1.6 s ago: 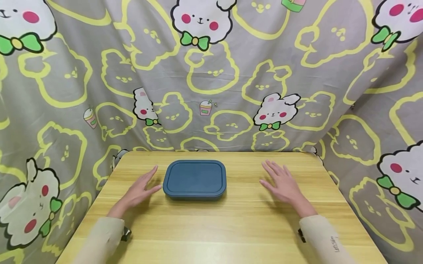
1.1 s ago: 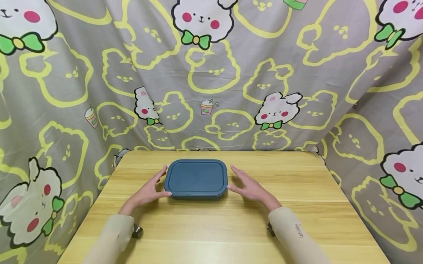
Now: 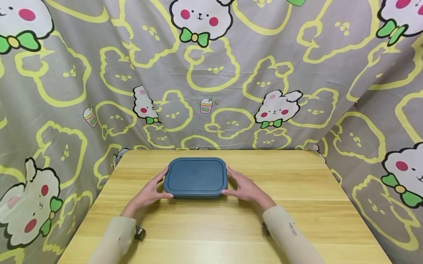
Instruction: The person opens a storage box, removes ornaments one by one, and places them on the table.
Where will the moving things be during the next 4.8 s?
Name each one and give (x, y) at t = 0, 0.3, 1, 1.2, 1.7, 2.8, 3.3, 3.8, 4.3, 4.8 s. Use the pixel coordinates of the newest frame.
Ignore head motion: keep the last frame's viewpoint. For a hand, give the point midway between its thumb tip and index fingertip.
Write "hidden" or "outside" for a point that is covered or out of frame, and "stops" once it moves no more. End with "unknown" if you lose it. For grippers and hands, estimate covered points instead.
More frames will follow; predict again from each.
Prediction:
blue box lid: (196, 176) (196, 175) (197, 174) (197, 175) (196, 182) (195, 211) (194, 221) (193, 227) stops
left hand: (169, 182) (169, 182) (167, 179) (167, 178) (165, 182) (162, 201) (162, 209) (161, 215) stops
right hand: (224, 180) (224, 179) (226, 174) (227, 173) (228, 177) (228, 201) (227, 210) (225, 215) stops

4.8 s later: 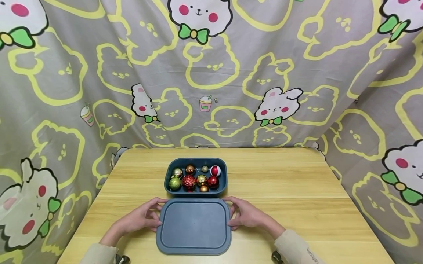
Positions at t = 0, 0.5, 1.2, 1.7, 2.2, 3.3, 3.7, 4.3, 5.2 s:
left hand: (163, 214) (165, 214) (166, 214) (166, 215) (165, 207) (171, 166) stops
right hand: (224, 214) (225, 214) (225, 214) (225, 214) (225, 213) (206, 176) (194, 176) (189, 182) (189, 183)

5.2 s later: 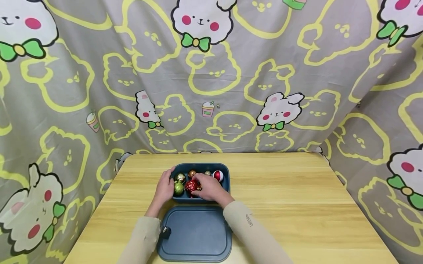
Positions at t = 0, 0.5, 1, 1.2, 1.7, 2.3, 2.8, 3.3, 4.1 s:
large red patterned ornament: (191, 187) (191, 186) (192, 183) (192, 182) (194, 179) (204, 173) (216, 167) (228, 163) (242, 165)
right hand: (191, 188) (191, 187) (192, 184) (192, 184) (193, 181) (204, 174) (217, 167) (229, 164) (243, 165)

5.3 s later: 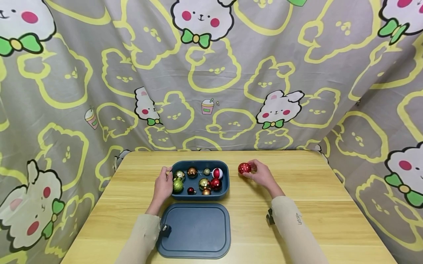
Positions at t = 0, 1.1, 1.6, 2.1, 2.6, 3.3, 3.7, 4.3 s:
right hand: (246, 170) (244, 172) (244, 171) (244, 170) (245, 171) (247, 168) (240, 164) (216, 170)

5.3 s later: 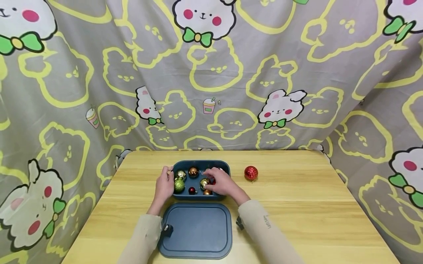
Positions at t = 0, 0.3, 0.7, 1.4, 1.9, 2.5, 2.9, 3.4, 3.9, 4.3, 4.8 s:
shiny gold ornament: (205, 184) (204, 184) (203, 184) (203, 184) (202, 184) (202, 182) (202, 180) (203, 178) (210, 174) (221, 171) (237, 168)
right hand: (204, 182) (203, 184) (201, 186) (202, 185) (200, 186) (200, 183) (200, 181) (202, 179) (209, 176) (220, 172) (239, 168)

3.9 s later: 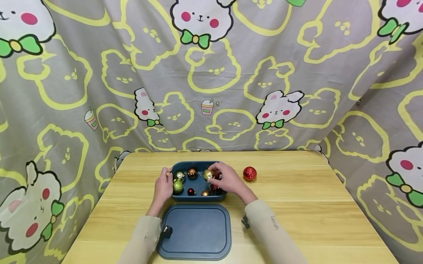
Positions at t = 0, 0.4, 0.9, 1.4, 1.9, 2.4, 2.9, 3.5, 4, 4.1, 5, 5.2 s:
shiny gold ornament: (208, 175) (219, 172) (236, 168) (252, 167) (261, 168) (265, 170) (265, 173) (263, 174) stops
right hand: (208, 177) (219, 173) (237, 169) (254, 168) (264, 168) (267, 170) (267, 173) (265, 174) stops

